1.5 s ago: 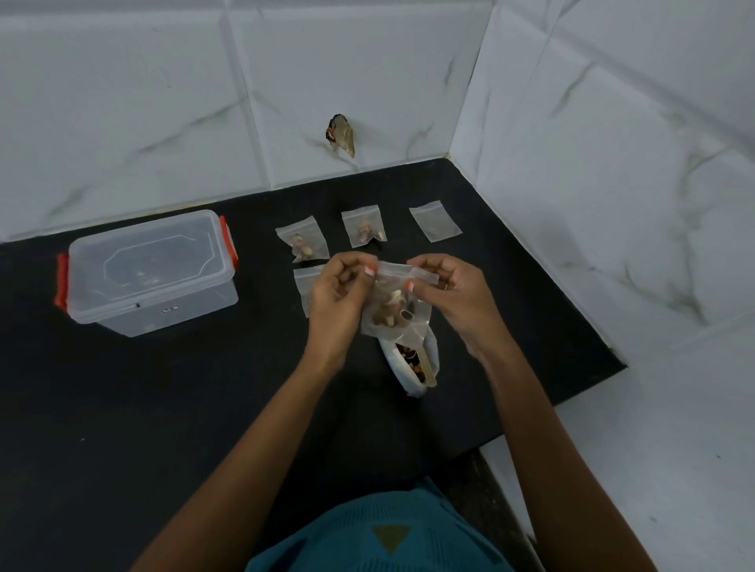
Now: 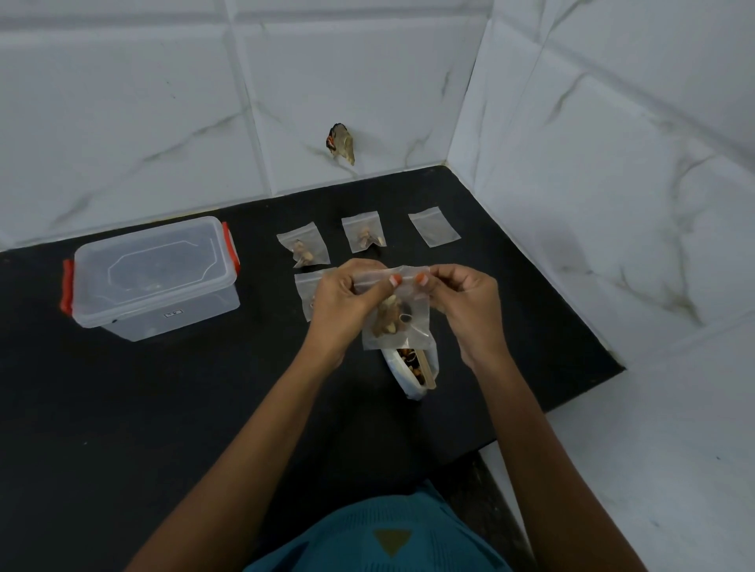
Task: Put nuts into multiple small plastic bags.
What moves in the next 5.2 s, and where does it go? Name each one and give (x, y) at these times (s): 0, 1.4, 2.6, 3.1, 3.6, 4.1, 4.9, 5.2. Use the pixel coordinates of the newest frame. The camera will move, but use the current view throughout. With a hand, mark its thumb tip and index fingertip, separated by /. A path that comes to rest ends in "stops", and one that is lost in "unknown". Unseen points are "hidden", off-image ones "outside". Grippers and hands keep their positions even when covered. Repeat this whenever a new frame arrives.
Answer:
small clear zip bag: (395, 310) (401, 314) (400, 316) (402, 319) (399, 316) (394, 303) (386, 251) (381, 262)
left hand: (396, 276)/(395, 270) (389, 280)/(395, 272) (390, 287)/(396, 288) (397, 291)/(400, 264) (388, 287)/(391, 279) (373, 276)/(376, 280) (371, 228)/(374, 231) (366, 238)/(359, 242)
right hand: (416, 276)/(417, 268) (411, 283)/(405, 275) (403, 291)/(401, 281) (412, 290)/(406, 284) (418, 290)/(416, 285) (414, 279)/(415, 272) (394, 226)/(394, 228) (391, 240)/(388, 240)

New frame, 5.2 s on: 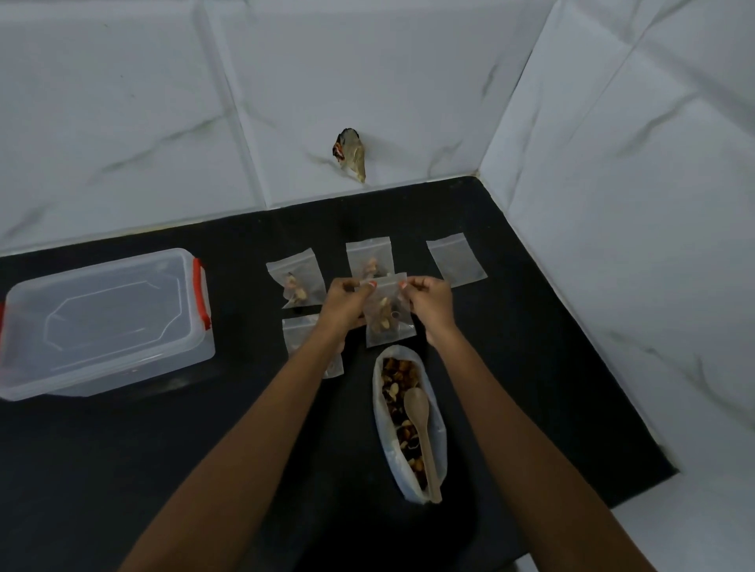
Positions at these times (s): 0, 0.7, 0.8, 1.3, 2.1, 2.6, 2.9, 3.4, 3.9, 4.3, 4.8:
small clear zip bag: (457, 259) (457, 259) (457, 259) (452, 259) (448, 255) (409, 338) (369, 429) (369, 436) (376, 445) (360, 425) (383, 430)
left hand: (371, 283)/(363, 283) (361, 307)/(360, 301) (358, 305)/(357, 299) (433, 257)/(430, 251) (433, 237)/(422, 224) (392, 306)/(394, 298) (366, 387)/(374, 383) (364, 431)/(360, 421) (364, 439)/(361, 446) (373, 426)/(364, 419) (369, 439)/(385, 398)
right hand: (402, 283)/(399, 281) (404, 293)/(404, 291) (411, 293)/(410, 290) (468, 253)/(468, 248) (470, 236)/(471, 231) (437, 320)/(436, 314) (401, 395)/(394, 388) (371, 432)/(372, 429) (386, 431)/(388, 436) (363, 436)/(370, 422) (406, 424)/(404, 413)

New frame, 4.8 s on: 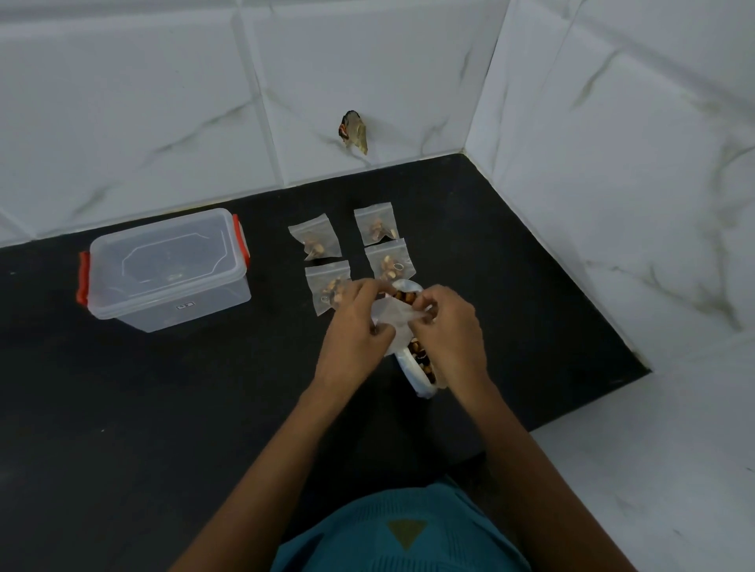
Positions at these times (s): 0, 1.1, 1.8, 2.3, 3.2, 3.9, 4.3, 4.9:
small clear zip bag: (395, 321) (400, 322) (394, 322) (394, 326) (397, 325) (376, 338) (381, 331) (385, 335)
small wooden spoon: (439, 375) (439, 375) hidden hidden hidden (427, 338) (430, 328) (438, 335)
left hand: (385, 321)/(395, 288) (428, 356)/(394, 276) (418, 326)/(399, 283) (421, 335)/(412, 292) (427, 328)/(417, 297) (394, 341)/(381, 320) (396, 335)/(381, 316) (399, 340)/(385, 323)
right hand: (413, 312)/(411, 302) (406, 310)/(409, 304) (400, 330)/(380, 314) (405, 332)/(387, 324) (411, 316)/(406, 307) (427, 358)/(437, 354) (445, 339)/(447, 338) (448, 342)/(446, 331)

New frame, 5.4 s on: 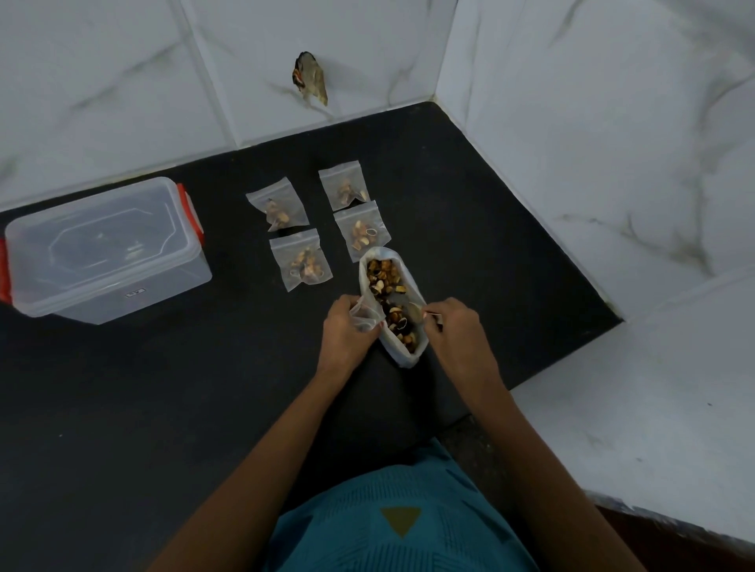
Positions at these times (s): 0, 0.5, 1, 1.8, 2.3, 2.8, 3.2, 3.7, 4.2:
small clear zip bag: (366, 314) (362, 318) (365, 317) (360, 314) (368, 298) (374, 292) (369, 294) (349, 302) (360, 303)
small wooden spoon: (416, 310) (416, 310) (411, 303) (422, 302) (417, 291) (393, 299) (405, 286) (415, 291) (399, 287)
left hand: (380, 318)/(366, 301) (380, 322)/(367, 308) (381, 322)/(370, 307) (385, 323)/(361, 289) (392, 311)/(369, 273) (402, 299)/(377, 267) (398, 306)/(371, 270) (370, 312)/(352, 277) (377, 315)/(365, 286)
right hand: (427, 308)/(421, 301) (432, 306)/(423, 303) (423, 302)/(417, 295) (449, 305)/(439, 301) (445, 286)/(433, 281) (398, 302)/(391, 294) (421, 290)/(410, 276) (428, 293)/(421, 282) (407, 291)/(403, 281)

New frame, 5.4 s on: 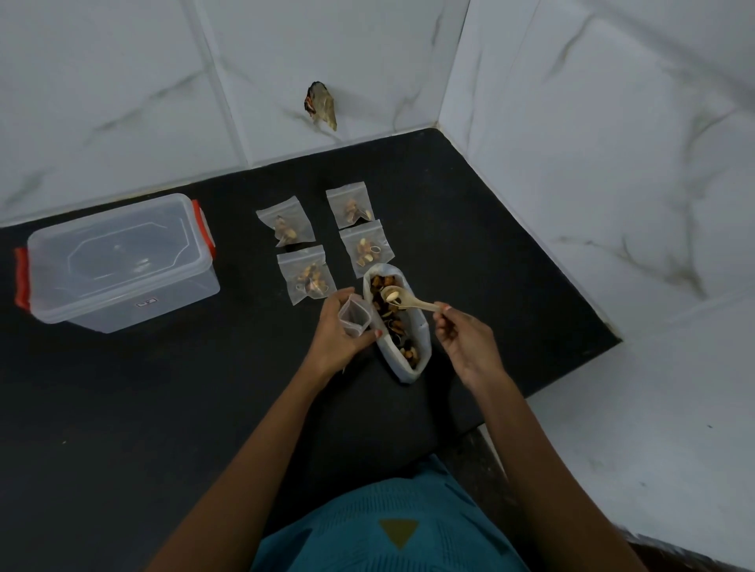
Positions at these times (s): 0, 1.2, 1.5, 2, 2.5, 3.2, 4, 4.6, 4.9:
small clear zip bag: (355, 316) (361, 306) (357, 325) (365, 333) (362, 331) (363, 329) (357, 319) (371, 301) (371, 309)
small wooden spoon: (414, 302) (426, 287) (422, 318) (419, 317) (409, 307) (406, 309) (422, 303) (406, 299) (392, 309)
left hand: (380, 331)/(358, 289) (388, 319)/(367, 285) (383, 333)/(365, 300) (387, 342)/(372, 311) (383, 339)/(370, 314) (383, 338)/(369, 313) (380, 329)/(363, 296) (396, 315)/(374, 283) (405, 316)/(386, 291)
right hand: (441, 308)/(431, 304) (446, 296)/(444, 276) (435, 321)/(427, 311) (436, 316)/(432, 308) (421, 312)/(417, 302) (423, 311)/(416, 311) (444, 305)/(436, 301) (424, 295)/(412, 292) (391, 308)/(380, 290)

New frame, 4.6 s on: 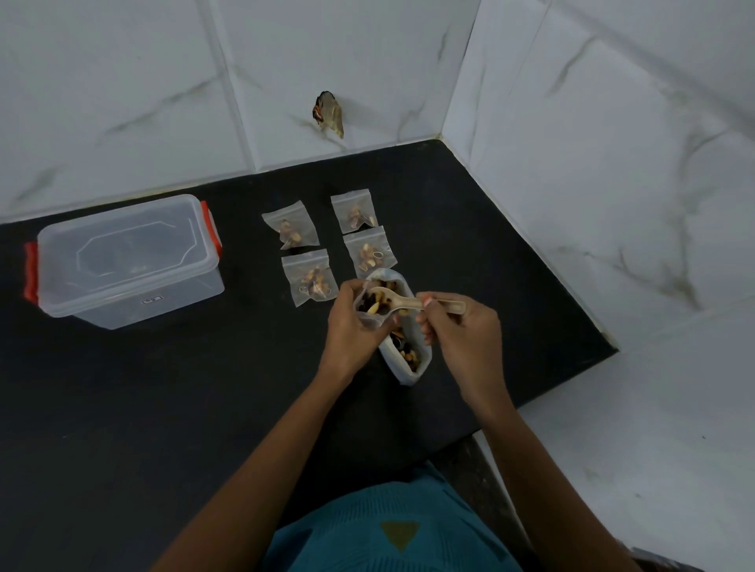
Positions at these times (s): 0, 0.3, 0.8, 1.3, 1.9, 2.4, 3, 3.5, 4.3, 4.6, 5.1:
small clear zip bag: (374, 304) (375, 311) (376, 304) (377, 305) (377, 305) (360, 308) (361, 310) (368, 310) (399, 298) (397, 287) (392, 280)
small wooden spoon: (409, 302) (396, 311) (408, 298) (400, 306) (408, 297) (434, 311) (406, 322) (404, 324) (419, 341) stops
left hand: (399, 319)/(378, 287) (408, 319)/(390, 294) (400, 317)/(381, 285) (406, 317)/(386, 286) (396, 319)/(378, 283) (380, 320)/(362, 287) (380, 321)/(362, 288) (387, 324)/(369, 288) (367, 269)/(385, 264) (374, 270)/(380, 262) (366, 246)/(371, 241)
right hand: (427, 298)/(415, 295) (395, 310)/(385, 293) (422, 301)/(414, 288) (406, 306)/(402, 293) (423, 303)/(412, 290) (451, 314)/(446, 305) (414, 338)/(409, 328) (421, 345)/(414, 328) (419, 291)/(417, 278) (422, 278)/(420, 264) (416, 257)/(414, 250)

